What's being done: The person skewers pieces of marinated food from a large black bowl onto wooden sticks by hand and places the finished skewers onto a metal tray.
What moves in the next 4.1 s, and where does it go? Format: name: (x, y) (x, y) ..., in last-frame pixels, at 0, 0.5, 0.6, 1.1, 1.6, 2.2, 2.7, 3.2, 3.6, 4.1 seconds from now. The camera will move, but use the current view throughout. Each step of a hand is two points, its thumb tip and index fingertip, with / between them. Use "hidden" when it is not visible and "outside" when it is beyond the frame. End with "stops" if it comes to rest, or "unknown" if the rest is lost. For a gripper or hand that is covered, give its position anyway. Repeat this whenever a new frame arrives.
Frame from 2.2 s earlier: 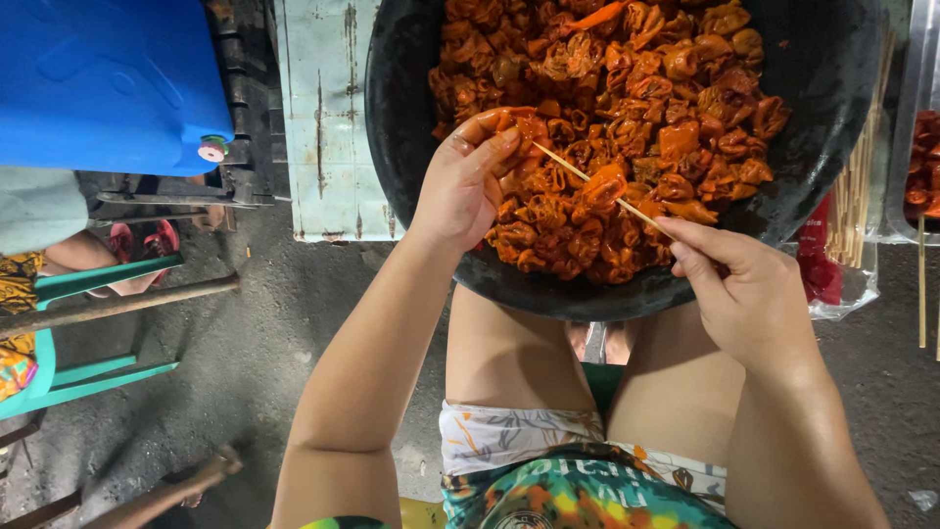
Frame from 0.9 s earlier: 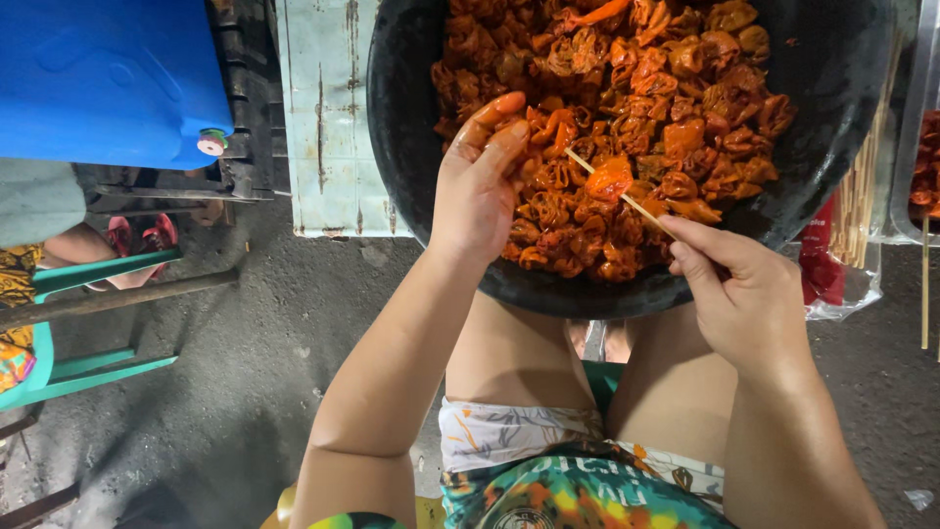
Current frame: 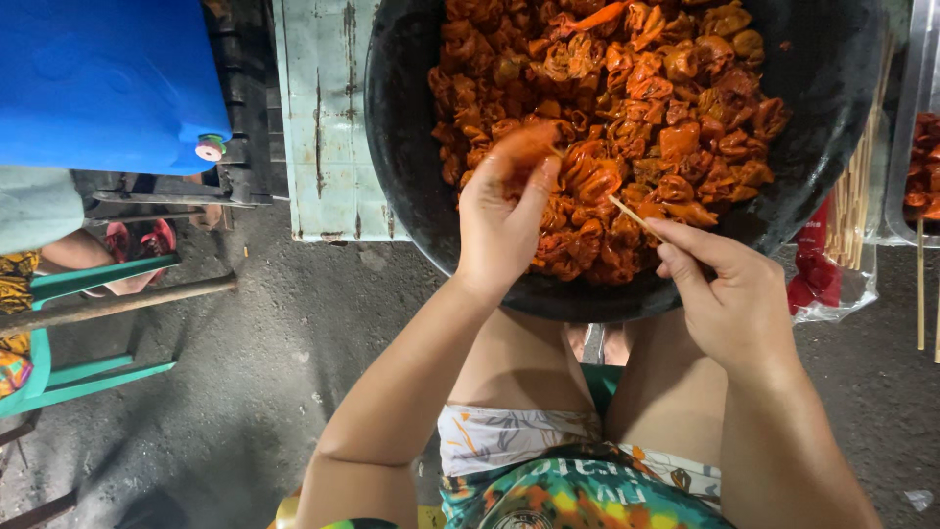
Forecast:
wooden skewer: (608, 195) (591, 192) (585, 184) (657, 142) (683, 142) (626, 186) (624, 192) (622, 193) (623, 182) (679, 150)
orange marinated food piece: (579, 162) (574, 165) (570, 158) (660, 140) (687, 140) (625, 182) (619, 186) (619, 187) hidden hidden
orange marinated food piece: hidden hidden hidden hidden hidden (533, 123) (540, 115) (572, 133) (605, 161) (661, 127)
left hand: (555, 168)/(549, 132) (565, 159)/(579, 139) (564, 160)/(580, 142) (584, 140)/(589, 106) (596, 131)/(586, 122) (504, 109)/(523, 94) (515, 115)/(516, 101) (556, 137)/(564, 124) (586, 154)/(592, 134) (581, 144)/(580, 127)
right hand: (664, 249)/(659, 217) (652, 249)/(645, 231) (646, 242)/(639, 225) (697, 221)/(693, 203) (724, 224)/(720, 207) (684, 247)/(681, 226) (680, 250)/(676, 229) (675, 251)/(671, 232) (680, 244)/(676, 225) (727, 230)/(722, 214)

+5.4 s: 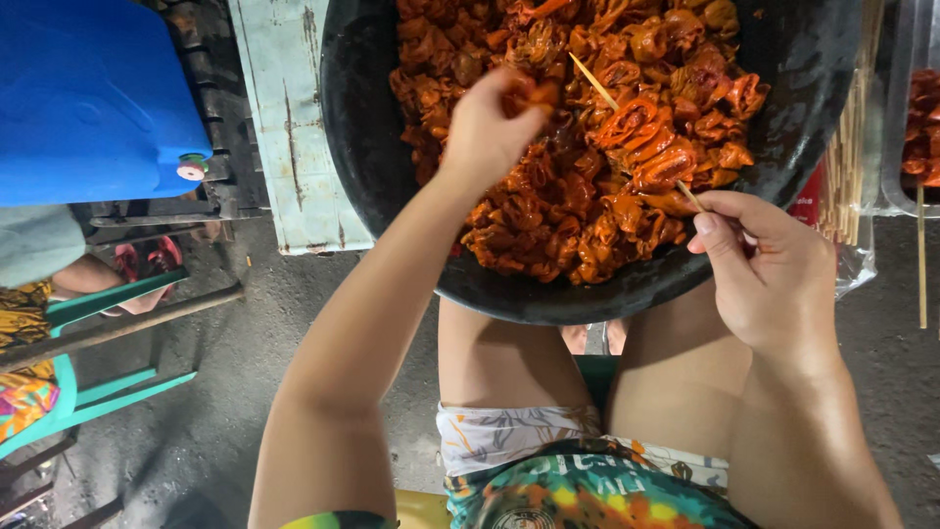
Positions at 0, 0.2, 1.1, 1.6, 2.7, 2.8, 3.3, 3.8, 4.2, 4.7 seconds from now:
wooden skewer: (648, 141) (627, 160) (603, 181) (593, 180) (588, 169) (586, 171) (615, 150) (620, 142) (632, 139) (633, 140)
orange marinated food piece: (629, 121) (607, 141) (585, 162) hidden hidden hidden hidden hidden hidden hidden
orange marinated food piece: (538, 97) (512, 109) (529, 115) (550, 140) (536, 119) (533, 122) (583, 81) (579, 79) (591, 74) (589, 78)
left hand: (535, 115)/(524, 103) (500, 113)/(505, 86) (527, 144)/(536, 107) (574, 162)/(576, 129) (569, 168)/(554, 117) (560, 161)/(547, 106) (543, 164)/(523, 104) (505, 146)/(507, 129) (492, 141)/(492, 128) (486, 141)/(500, 120)
right hand: (706, 219)/(702, 202) (689, 232)/(685, 212) (666, 243)/(662, 224) (655, 242)/(651, 223) (652, 243)/(647, 229) (649, 245)/(647, 230) (656, 237)/(644, 235) (670, 234)/(667, 224) (685, 234)/(679, 225) (689, 230)/(685, 219)

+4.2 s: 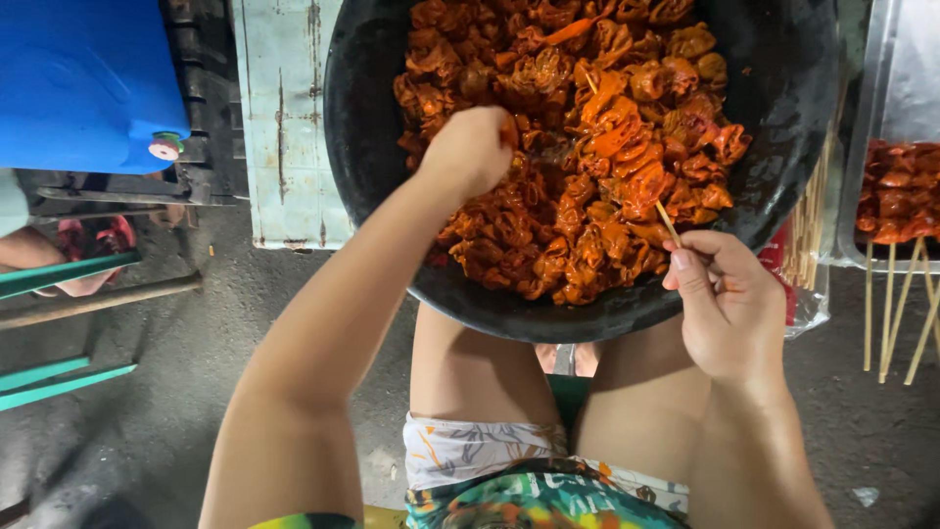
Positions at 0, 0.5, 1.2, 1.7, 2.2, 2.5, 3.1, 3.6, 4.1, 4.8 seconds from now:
wooden skewer: (636, 162) (638, 163) (642, 167) (599, 192) (596, 198) (596, 194) (592, 189) (589, 185) (593, 178) (630, 178)
orange marinated food piece: (604, 97) (602, 101) (605, 102) (549, 143) hidden hidden hidden hidden hidden hidden
orange marinated food piece: hidden hidden (516, 103) (504, 125) (524, 128) (534, 133) (544, 128) (538, 126) (550, 122) (592, 101)
left hand: (498, 150)/(499, 138) (492, 150)/(508, 131) (521, 102)/(518, 89) (492, 108)/(492, 103) (519, 126)/(513, 116) (513, 130)/(521, 114) (540, 144)/(548, 121) (573, 167)/(562, 124) (576, 184)/(566, 129) (493, 238)/(482, 218)
right hand: (678, 256)/(673, 247) (682, 252)/(679, 242) (690, 252)/(688, 242) (664, 262)/(660, 250) (659, 263)/(658, 253) (656, 262)/(654, 252) (649, 263)/(651, 248) (644, 262)/(643, 250) (649, 252)/(647, 241) (664, 266)/(666, 254)

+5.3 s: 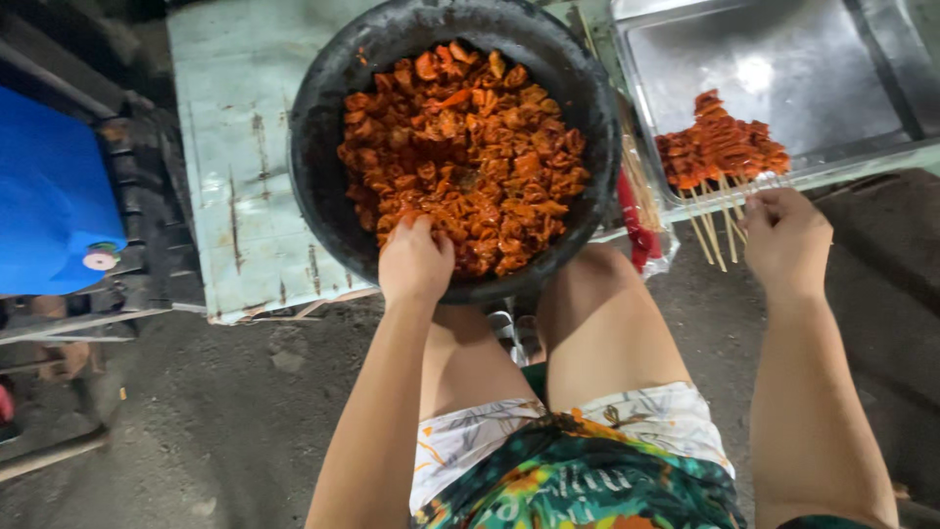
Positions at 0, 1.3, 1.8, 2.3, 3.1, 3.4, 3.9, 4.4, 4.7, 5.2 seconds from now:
wooden skewer: hidden hidden (630, 63) (689, 198) hidden hidden hidden hidden hidden hidden
wooden skewer: hidden hidden hidden hidden hidden hidden (620, 110) (646, 170) (668, 222) (514, 175)
left hand: (441, 234)/(428, 226) (435, 231)/(425, 226) (437, 234)/(427, 222) (421, 216)/(408, 207) (411, 237)/(397, 226) (414, 233)/(396, 221) (411, 233)/(398, 223) (406, 235)/(395, 220) (384, 203)/(380, 185) (397, 168)/(397, 165)
right hand: (752, 202)/(753, 200) (603, 75)/(610, 79) (638, 21)/(641, 34) (748, 155)/(734, 159) (598, 188)/(593, 182) (617, 107)/(618, 107) (617, 65)/(622, 66) (710, 50)/(696, 61) (657, 225)/(643, 230) (557, 236)/(540, 209)

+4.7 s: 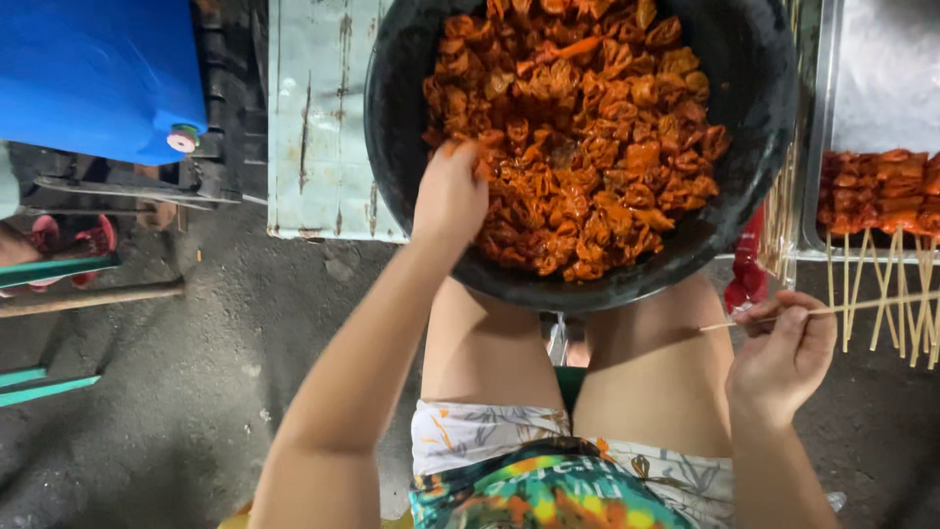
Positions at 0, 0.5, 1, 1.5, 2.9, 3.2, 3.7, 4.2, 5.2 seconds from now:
wooden skewer: (822, 310) (644, 194) (595, 242) (599, 258) (648, 208) (632, 211) (596, 237) (591, 247) (590, 253)
orange marinated food piece: hidden hidden (523, 170) (539, 186) (652, 219) (640, 226) (606, 247) (599, 254) (591, 254)
orange marinated food piece: hidden hidden hidden hidden (572, 189) (552, 217) (512, 193) (515, 186) (536, 198)
left hand: (480, 174)/(482, 152) (507, 130)/(508, 126) (513, 169)/(528, 148) (528, 186)/(529, 169) (566, 212)/(569, 175) (561, 225)/(564, 213) (513, 196)/(517, 183) (511, 179)/(514, 170) (529, 186)/(535, 177)
right hand: (804, 307)/(782, 306) (669, 289)/(660, 247) (645, 301)/(629, 266) (640, 305)/(624, 272) (672, 280)/(671, 247) (662, 283)/(658, 251) (642, 297)/(631, 268) (638, 303)/(625, 273) (624, 300)/(616, 269)

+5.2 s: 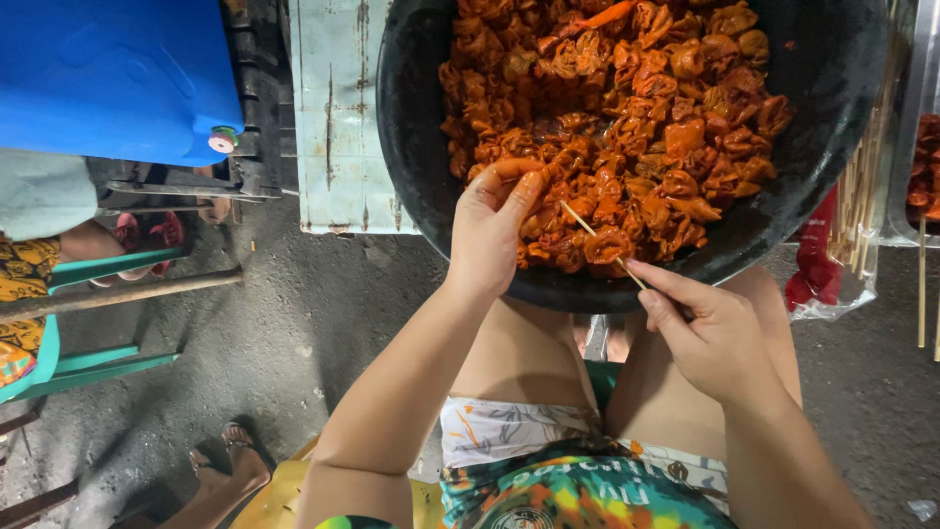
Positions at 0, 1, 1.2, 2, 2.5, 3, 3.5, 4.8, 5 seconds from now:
wooden skewer: (605, 245) (583, 223) (638, 187) (663, 184) (626, 210) (617, 212) (626, 212) (646, 201) (642, 203)
orange marinated food piece: (607, 247) (603, 249) (657, 221) (678, 219) (647, 240) (641, 243) (649, 240) (668, 232) (663, 233)
orange marinated food piece: (540, 188) (587, 221) (644, 193) (667, 191) (635, 215) (627, 220) (635, 216) (658, 211) (653, 213)
orange marinated food piece: hidden hidden hidden (543, 100) (540, 116) (548, 123) (531, 123) (560, 107) (556, 99)
left hand: (531, 175)/(539, 164) (583, 221)/(595, 207) (567, 165)/(569, 132) (540, 110)/(529, 97) (526, 106)/(533, 97) (535, 110)/(540, 103) (537, 122)/(532, 104) (548, 107)/(555, 90) (549, 106)/(545, 94)
right hand: (643, 298)/(634, 263) (633, 298)/(627, 272) (679, 281)/(679, 255) (704, 280)/(702, 253) (679, 294)/(672, 268) (674, 295)/(669, 269) (680, 291)/(677, 266) (693, 283)/(688, 255) (690, 285)/(684, 260)

